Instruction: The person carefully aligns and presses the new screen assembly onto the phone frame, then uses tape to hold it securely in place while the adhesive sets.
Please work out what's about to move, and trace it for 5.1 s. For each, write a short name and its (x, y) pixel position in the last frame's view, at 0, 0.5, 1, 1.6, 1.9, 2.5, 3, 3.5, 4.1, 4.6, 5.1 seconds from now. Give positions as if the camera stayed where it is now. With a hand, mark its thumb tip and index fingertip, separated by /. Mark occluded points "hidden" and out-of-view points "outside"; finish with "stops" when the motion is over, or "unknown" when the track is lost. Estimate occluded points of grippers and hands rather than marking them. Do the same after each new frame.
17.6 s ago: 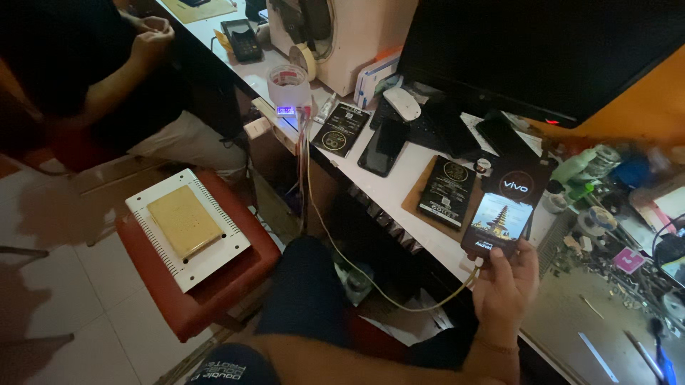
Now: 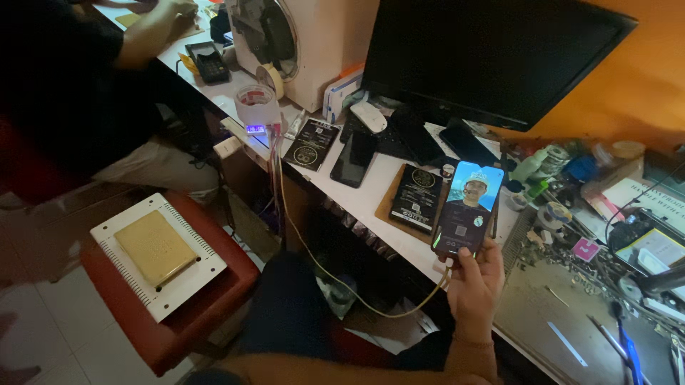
Vivo smartphone with charging cable attached: (468, 211) (466, 209) (466, 207) (466, 208) (467, 209) (467, 209) (466, 207) (466, 209) (465, 210) (462, 209) (447, 212)
right hand: (468, 254)/(474, 236) (467, 252)/(472, 235) (465, 252)/(473, 240) (466, 252)/(473, 236) (465, 252)/(473, 236) (464, 251)/(472, 238) (464, 252)/(473, 238) (467, 251)/(475, 238) (464, 251)/(470, 239) (461, 252)/(468, 239) (449, 256)/(457, 241)

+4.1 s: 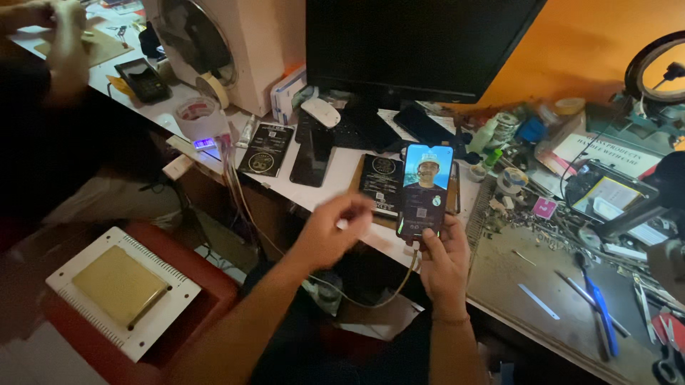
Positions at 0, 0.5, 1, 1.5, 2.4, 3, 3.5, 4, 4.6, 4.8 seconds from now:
Vivo smartphone with charging cable attached: (424, 194) (421, 193) (408, 199) (398, 214) (399, 214) (399, 213) (398, 210) (401, 205) (407, 207) (409, 204)
left hand: (375, 225)/(377, 217) (415, 206)/(410, 190) (408, 205)/(406, 190) (394, 219)/(400, 207) (395, 220)/(401, 207) (395, 219)/(400, 205) (395, 216)/(397, 201) (396, 210)/(397, 198) (383, 187)/(399, 184) (380, 188)/(413, 192)
right hand: (429, 234)/(433, 221) (427, 236)/(431, 221) (416, 241)/(421, 226) (429, 228)/(440, 216) (425, 216)/(438, 206) (422, 217)/(440, 205) (434, 225)/(443, 209) (402, 262)/(413, 224) (405, 265)/(420, 227) (405, 264)/(421, 225)

